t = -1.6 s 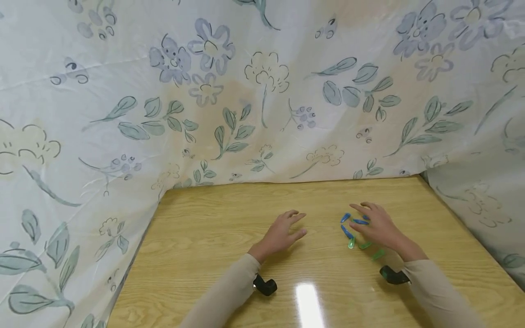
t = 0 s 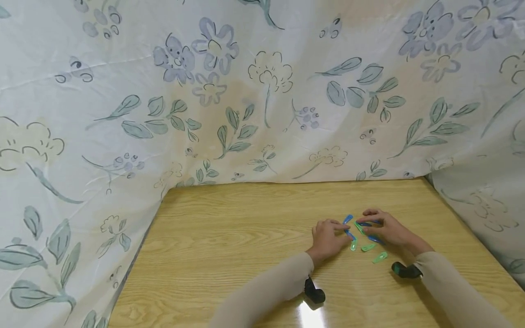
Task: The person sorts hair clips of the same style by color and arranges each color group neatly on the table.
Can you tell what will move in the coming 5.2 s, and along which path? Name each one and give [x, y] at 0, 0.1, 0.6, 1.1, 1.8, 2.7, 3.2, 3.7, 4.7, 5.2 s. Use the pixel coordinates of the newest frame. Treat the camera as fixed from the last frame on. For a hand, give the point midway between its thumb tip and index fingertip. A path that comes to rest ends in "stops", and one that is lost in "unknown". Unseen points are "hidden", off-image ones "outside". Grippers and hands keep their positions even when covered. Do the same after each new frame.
blue snap hair clip: [349, 234] [349, 234] [350, 234] [348, 234] [345, 234] [345, 234] [344, 233] [339, 234] [283, 226] [259, 226]
left hand: [354, 233] [355, 233] [356, 234] [357, 236] [351, 233] [351, 233] [350, 234] [345, 233] [288, 225] [263, 224]

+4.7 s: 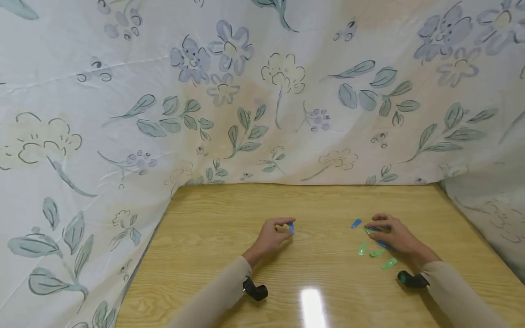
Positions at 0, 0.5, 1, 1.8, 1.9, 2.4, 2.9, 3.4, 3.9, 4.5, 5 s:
blue snap hair clip: [291, 227] [267, 226] [260, 225] [262, 223] stops
left hand: [296, 226] [270, 224] [264, 222] stops
right hand: [371, 231] [371, 231] [371, 230] [371, 231] [371, 232] [371, 231] [371, 229] [379, 224] stops

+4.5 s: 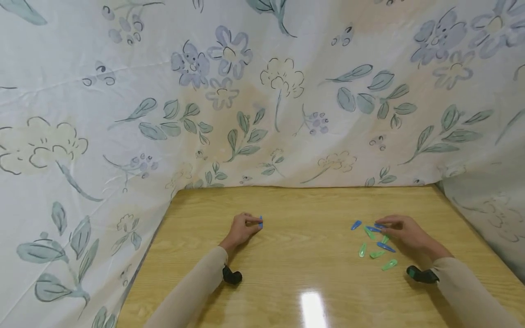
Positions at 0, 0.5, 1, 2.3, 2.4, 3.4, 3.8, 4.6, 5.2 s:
blue snap hair clip: [380, 227] [381, 227] [383, 224] [365, 213] [357, 214] [303, 218] [289, 220] [269, 223] [267, 221]
right hand: [382, 227] [381, 227] [383, 225] [367, 213] [360, 213] [305, 216] [291, 218] [270, 222] [267, 221]

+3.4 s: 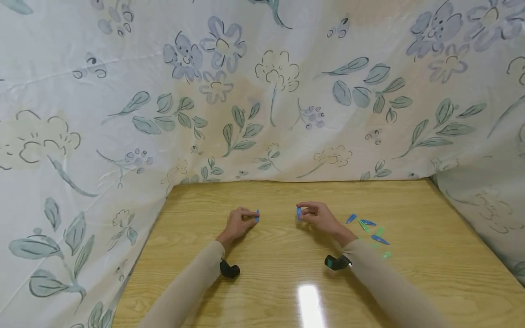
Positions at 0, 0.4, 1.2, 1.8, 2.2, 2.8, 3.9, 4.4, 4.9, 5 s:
blue snap hair clip: [299, 213] [286, 215] [266, 218] stops
right hand: [301, 211] [287, 213] [266, 217] [264, 216] [263, 216] [265, 216] [301, 208] [321, 214] [342, 214] [346, 215]

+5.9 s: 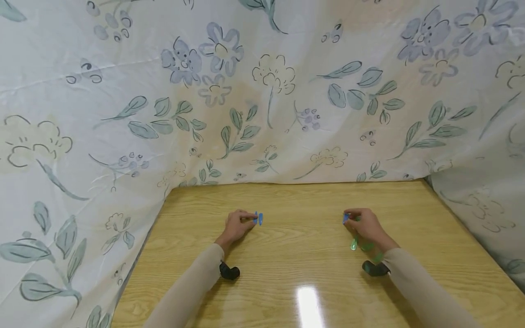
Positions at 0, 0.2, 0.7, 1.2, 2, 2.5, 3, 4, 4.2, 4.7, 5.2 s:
blue snap hair clip: [346, 218] [345, 219] [343, 219] [331, 216] [295, 216] [278, 219] [268, 217] stops
right hand: [348, 218] [345, 220] [343, 220] [332, 217] [297, 215] [280, 218] [269, 217] stops

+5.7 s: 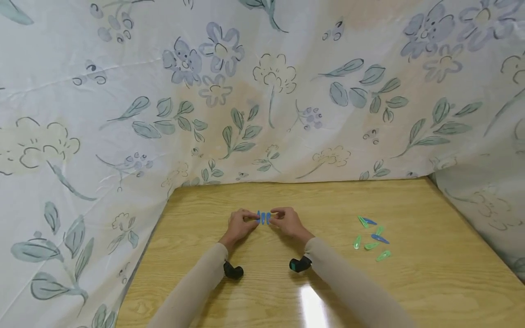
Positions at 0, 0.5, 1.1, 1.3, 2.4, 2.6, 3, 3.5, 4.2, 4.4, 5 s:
right hand: [272, 216] [283, 214] [303, 213] [311, 212] [361, 215] [366, 215] [371, 221] [370, 225] [369, 224] [368, 223] [373, 212]

